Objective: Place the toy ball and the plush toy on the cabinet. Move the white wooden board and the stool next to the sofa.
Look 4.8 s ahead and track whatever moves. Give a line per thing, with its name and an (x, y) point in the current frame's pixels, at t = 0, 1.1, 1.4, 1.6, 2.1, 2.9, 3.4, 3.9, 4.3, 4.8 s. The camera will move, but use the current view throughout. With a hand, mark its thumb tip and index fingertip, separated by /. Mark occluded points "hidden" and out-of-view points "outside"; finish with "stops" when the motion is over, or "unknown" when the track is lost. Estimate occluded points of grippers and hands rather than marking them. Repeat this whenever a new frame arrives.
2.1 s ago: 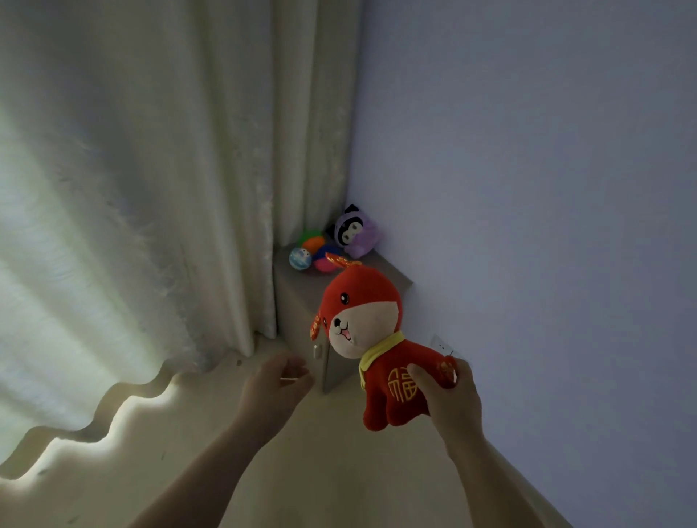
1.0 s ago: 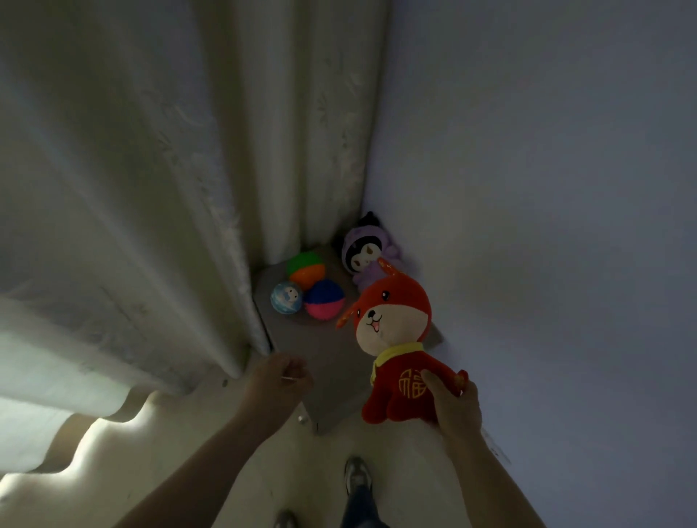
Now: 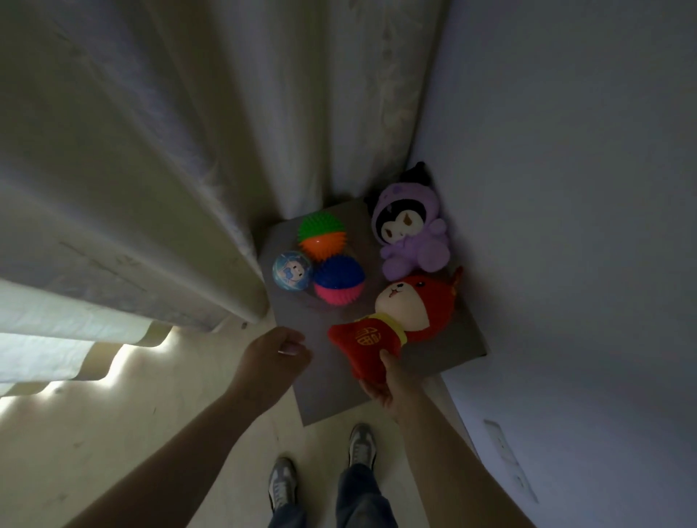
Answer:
red plush dog: (392, 324) (395, 321) (399, 326) (405, 336) (407, 342) (356, 472) hidden hidden hidden hidden
left hand: (307, 350)/(305, 340) (306, 355)/(303, 345) (313, 358)/(310, 348) (321, 366)/(318, 355) (312, 374)/(309, 364) outside outside unknown
right hand: (376, 349)/(374, 364) (374, 354)/(383, 350) (378, 359)/(388, 361) (380, 365)/(387, 363) (379, 369)/(382, 359) (126, 492)/(133, 476) outside unknown

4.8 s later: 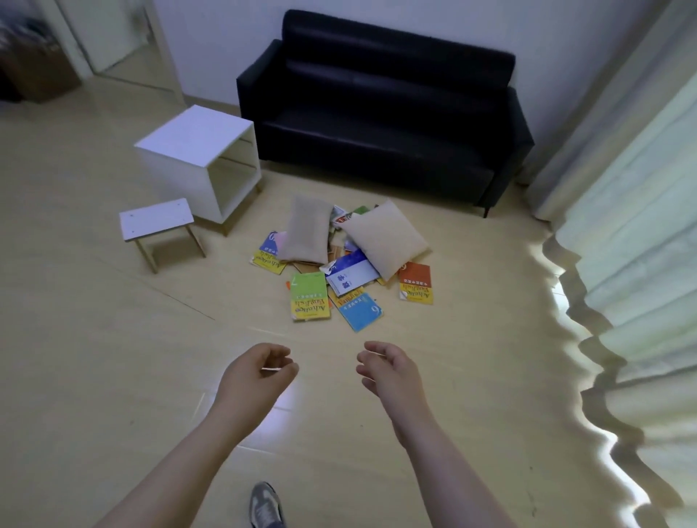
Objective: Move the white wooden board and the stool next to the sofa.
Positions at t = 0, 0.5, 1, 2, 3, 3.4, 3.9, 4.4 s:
left hand: (292, 362)/(292, 350) (202, 269)/(200, 262) (170, 178)/(171, 176) (63, 89)/(66, 87) (69, 39)/(72, 37) (52, 19)/(55, 16) (92, 6)/(96, 5) (138, 2)/(144, 4)
right hand: (363, 353)/(362, 345) (266, 257)/(266, 252) (225, 170)/(225, 166) (118, 99)/(124, 100) (111, 56)/(116, 57) (79, 37)/(86, 41) (119, 29)/(125, 34) (151, 26)/(156, 30)

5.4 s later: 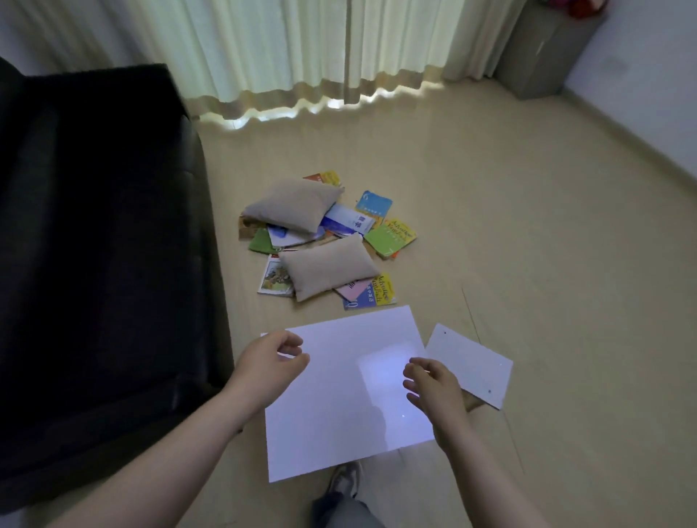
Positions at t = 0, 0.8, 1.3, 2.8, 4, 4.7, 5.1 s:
white wooden side table: (348, 390) (348, 390) (349, 396) (323, 408) (441, 432) (573, 424) (620, 382)
left hand: (305, 351)/(303, 340) (329, 346)/(328, 332) (332, 354)/(332, 321) (330, 352)/(315, 337) (426, 385)/(381, 367) (590, 347)/(510, 331) (654, 303)/(564, 302)
right hand: (409, 369)/(407, 363) (389, 412)/(385, 421) (360, 415)/(377, 450) (364, 437)/(362, 474) (552, 508)/outside outside outside

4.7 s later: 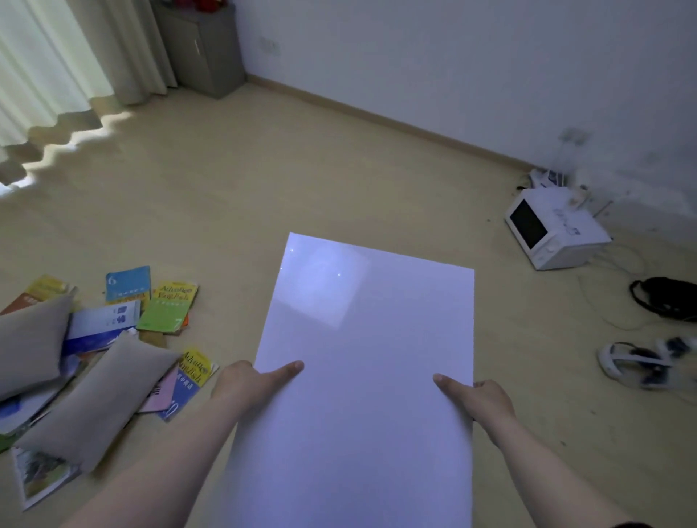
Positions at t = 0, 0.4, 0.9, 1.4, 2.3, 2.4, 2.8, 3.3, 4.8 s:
white wooden side table: (365, 386) (378, 304) (405, 227) (389, 180) (298, 109) (288, 101) (252, 77) (192, 67) (24, 45)
left hand: (302, 360)/(256, 376) (326, 281)/(287, 308) (359, 219)/(339, 243) (352, 174)/(336, 201) (266, 107)/(260, 135) (258, 99)/(250, 127) (221, 75)/(215, 92) (165, 72)/(155, 94) (2, 50)/(4, 73)
right hand: (433, 377)/(449, 391) (441, 294)/(458, 310) (450, 212)/(461, 226) (425, 158)/(434, 183) (321, 83)/(338, 107) (310, 74)/(326, 99) (271, 52)/(287, 82) (207, 49)/(227, 65) (44, 30)/(51, 36)

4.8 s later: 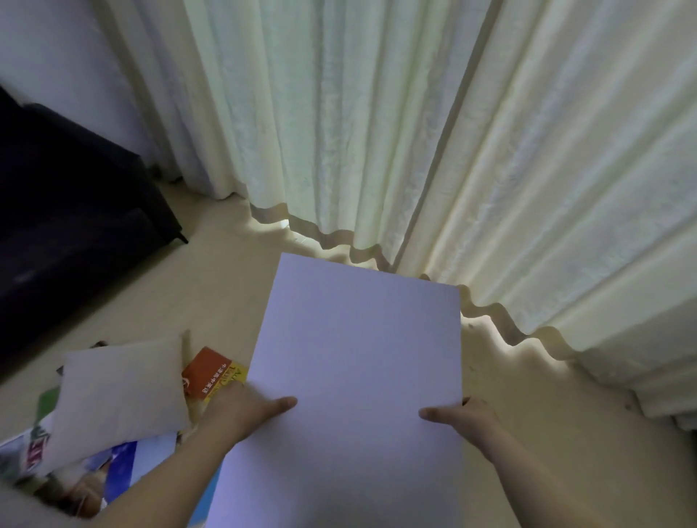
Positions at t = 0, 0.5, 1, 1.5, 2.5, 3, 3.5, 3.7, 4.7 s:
white wooden side table: (354, 401) (331, 293) (334, 227) (298, 197) (249, 146) (236, 150) (229, 165) (230, 170) (228, 177)
left hand: (293, 395)/(253, 405) (285, 293)/(255, 299) (295, 226)/(266, 254) (264, 197)/(236, 229) (226, 149)/(202, 176) (218, 151)/(214, 186) (212, 168)/(197, 191) (212, 174)/(197, 197) (211, 184)/(201, 203)
right hand: (419, 417)/(432, 411) (384, 295)/(398, 295) (379, 211)/(387, 207) (330, 175)/(341, 184) (275, 132)/(283, 135) (258, 133)/(268, 137) (248, 150)/(256, 152) (249, 156)/(254, 157) (242, 160)/(253, 165)

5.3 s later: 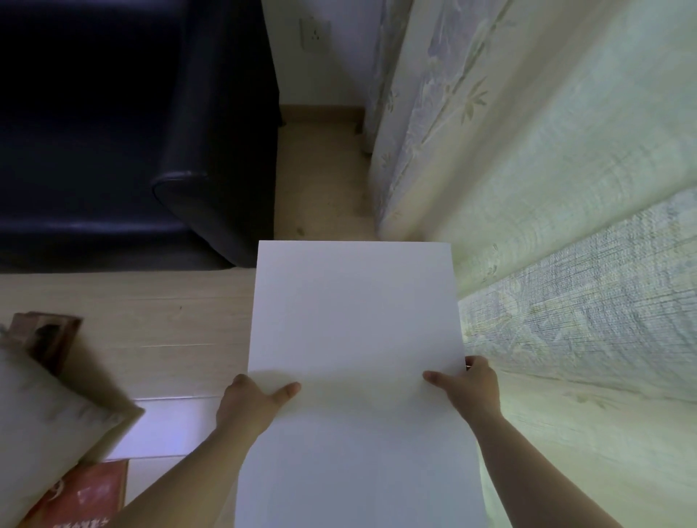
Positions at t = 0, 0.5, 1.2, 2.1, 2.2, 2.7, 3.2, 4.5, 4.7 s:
left hand: (296, 379)/(247, 384) (293, 378)/(254, 367) outside unknown
right hand: (421, 375)/(456, 367) (412, 378)/(452, 360) outside unknown

